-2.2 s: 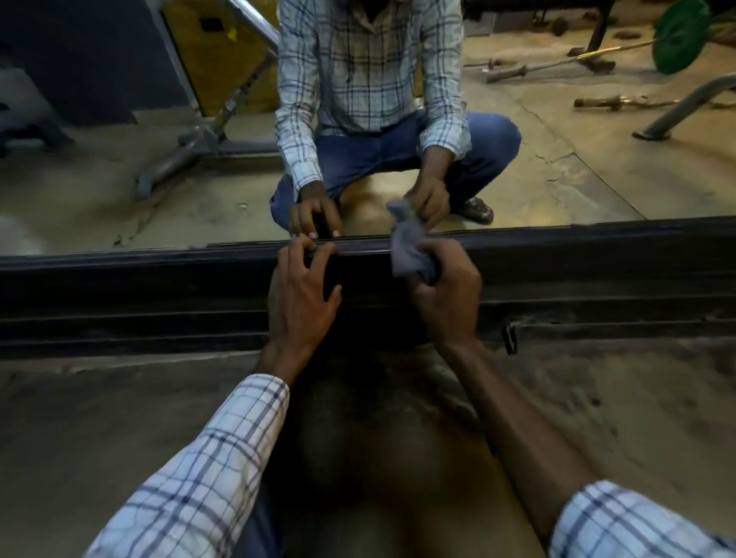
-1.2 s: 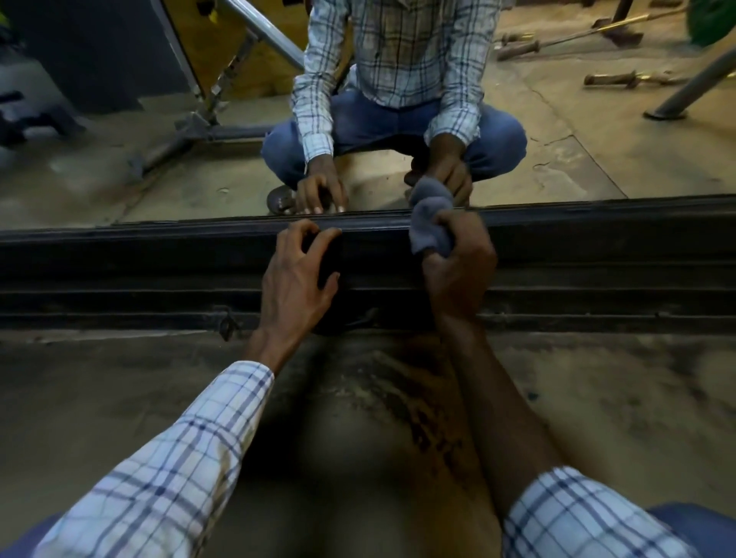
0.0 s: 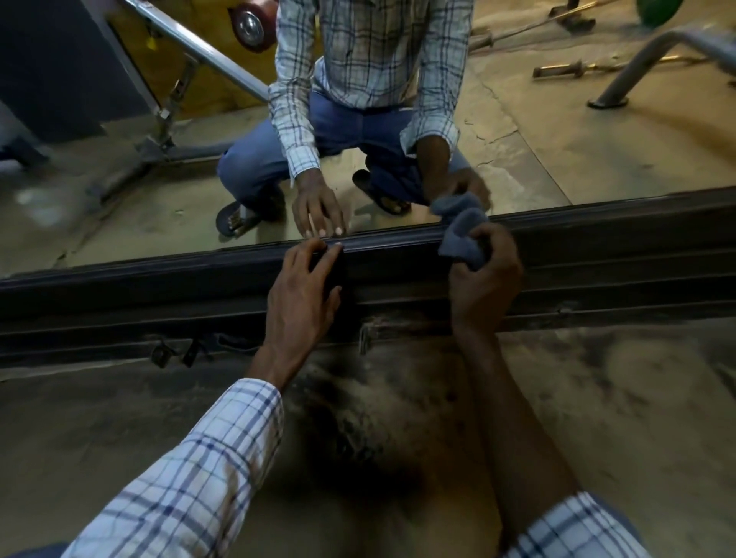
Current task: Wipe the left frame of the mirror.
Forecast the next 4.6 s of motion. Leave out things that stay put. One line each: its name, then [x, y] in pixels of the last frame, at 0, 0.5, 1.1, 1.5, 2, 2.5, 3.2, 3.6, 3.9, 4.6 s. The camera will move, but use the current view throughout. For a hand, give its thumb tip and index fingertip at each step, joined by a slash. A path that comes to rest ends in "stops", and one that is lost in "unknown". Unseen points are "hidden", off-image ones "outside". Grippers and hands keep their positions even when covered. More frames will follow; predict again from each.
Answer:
blue-grey cleaning cloth: [462, 237] [456, 244] [545, 222] [472, 239] [485, 244] [569, 230] [662, 227] outside outside outside
left hand: [334, 289]/[332, 243] [394, 282]/[397, 236] [399, 286]/[401, 240] [397, 289]/[399, 244] [422, 285]/[420, 238] [480, 277]/[475, 233] [571, 280]/[576, 226] [655, 267]/[670, 212] [706, 263]/[728, 203] outside
right hand: [458, 248]/[474, 231] [454, 264]/[465, 237] [534, 239]/[552, 224] [460, 255]/[474, 239] [486, 268]/[489, 240] [552, 245]/[567, 228] [652, 250]/[666, 223] [734, 233]/outside outside outside

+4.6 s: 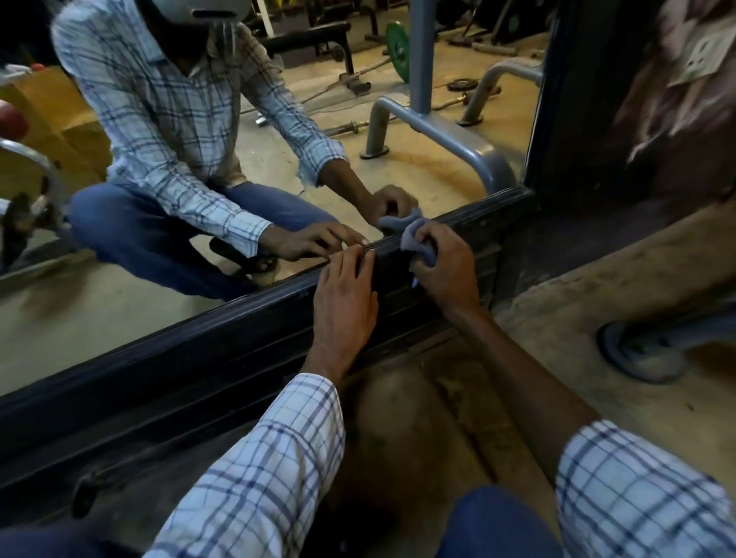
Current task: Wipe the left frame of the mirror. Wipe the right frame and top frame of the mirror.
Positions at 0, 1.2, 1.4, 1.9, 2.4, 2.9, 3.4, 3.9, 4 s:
blue-grey cleaning cloth: [417, 240] [533, 195] [553, 192] [523, 207] outside hidden hidden hidden hidden
left hand: [373, 295]/[366, 250] [478, 244]/[480, 207] [479, 245]/[482, 207] [494, 216]/[493, 194] outside unknown
right hand: [416, 255]/[419, 241] [527, 207]/[535, 197] [548, 199]/[556, 191] [525, 200]/[534, 196] outside unknown

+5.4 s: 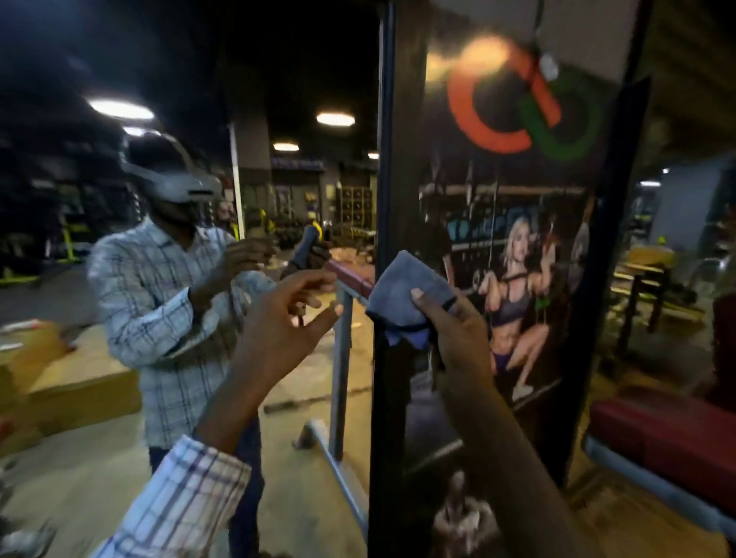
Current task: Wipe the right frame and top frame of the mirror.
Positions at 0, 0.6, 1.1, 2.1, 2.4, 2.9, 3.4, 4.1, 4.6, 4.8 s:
blue-grey cleaning cloth: [408, 298] [440, 52] outside [398, 83] [407, 106] [395, 153] [393, 196] [413, 225] [395, 259] [392, 270]
left hand: [337, 309]/[334, 278] [356, 111]/[348, 68] [388, 10]/outside [373, 98]/[376, 16] [371, 135]/[373, 60] [370, 167]/[370, 99] [375, 206]/[369, 146] [368, 246]/[364, 189] [365, 274]/[361, 218] [365, 288]/[360, 232]
right hand: [415, 298]/[423, 288] [433, 62]/[451, 52] [423, 5]/outside [406, 103]/[397, 82] [415, 121]/[409, 107] [404, 168]/[392, 150] [395, 210]/[391, 188] [410, 240]/[415, 218] [396, 276]/[398, 253] [392, 289]/[393, 264]

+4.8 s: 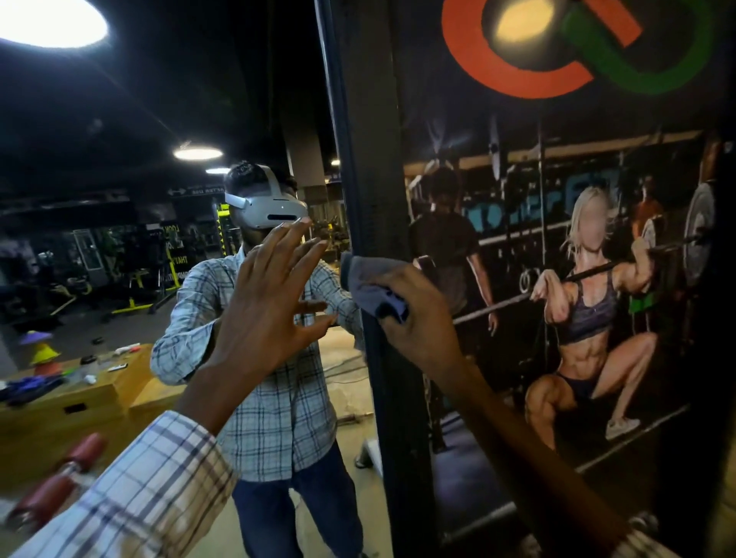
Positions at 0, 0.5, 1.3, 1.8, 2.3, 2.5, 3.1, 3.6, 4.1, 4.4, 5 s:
blue-grey cleaning cloth: [376, 285] [395, 324] [405, 398] [409, 460] [423, 526] [414, 555] outside outside outside outside outside
left hand: [333, 314]/[314, 238] [345, 387]/[324, 314] [360, 460]/[333, 401] [369, 515]/[343, 466] outside/[349, 527] outside/[351, 544] outside outside outside outside outside
right hand: [380, 311]/[377, 277] [399, 349]/[395, 318] [410, 415]/[405, 392] [412, 474]/[407, 457] [424, 538]/[417, 524] outside/[412, 551] outside outside outside outside outside

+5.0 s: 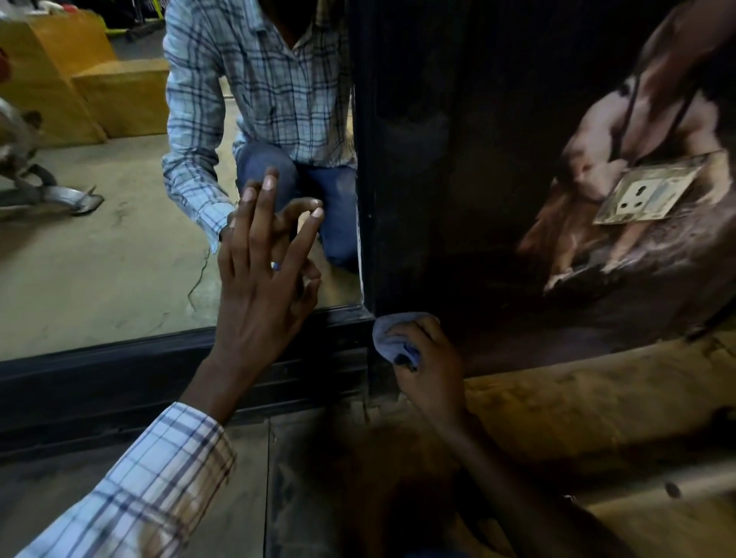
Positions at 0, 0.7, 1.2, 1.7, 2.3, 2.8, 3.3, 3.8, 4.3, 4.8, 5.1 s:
blue-grey cleaning cloth: [398, 337] outside hidden hidden hidden hidden hidden hidden hidden hidden hidden
left hand: [308, 267]/[300, 209] outside unknown
right hand: [397, 363]/[391, 336] [301, 42]/outside unknown

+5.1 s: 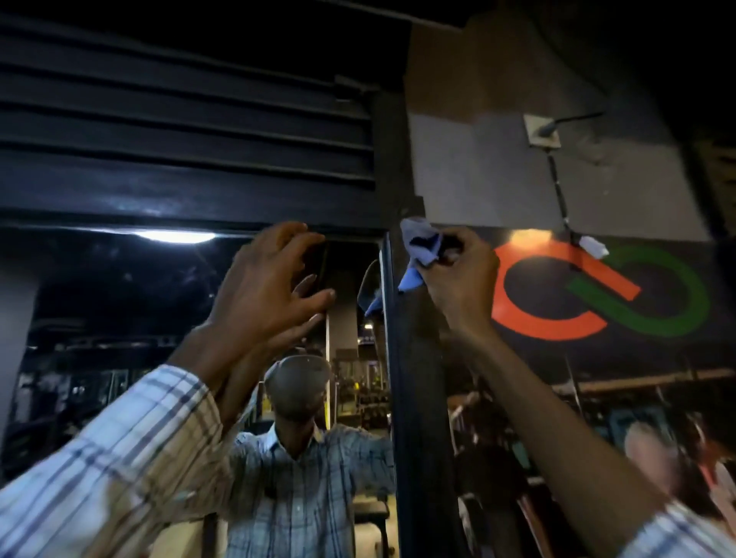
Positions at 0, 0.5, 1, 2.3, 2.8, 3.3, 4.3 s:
blue-grey cleaning cloth: [420, 249] [377, 206] [340, 204] [203, 204] [133, 194] [102, 179] outside
left hand: [332, 293]/[320, 234] [299, 239]/[287, 193] [267, 235]/[255, 187] [130, 222]/[115, 173] [32, 218]/[20, 170] outside outside
right hand: [410, 249]/[428, 240] [378, 215]/[384, 208] [353, 206]/[350, 191] [211, 207]/[212, 188] [140, 191]/[149, 180] [106, 177]/[116, 161] outside

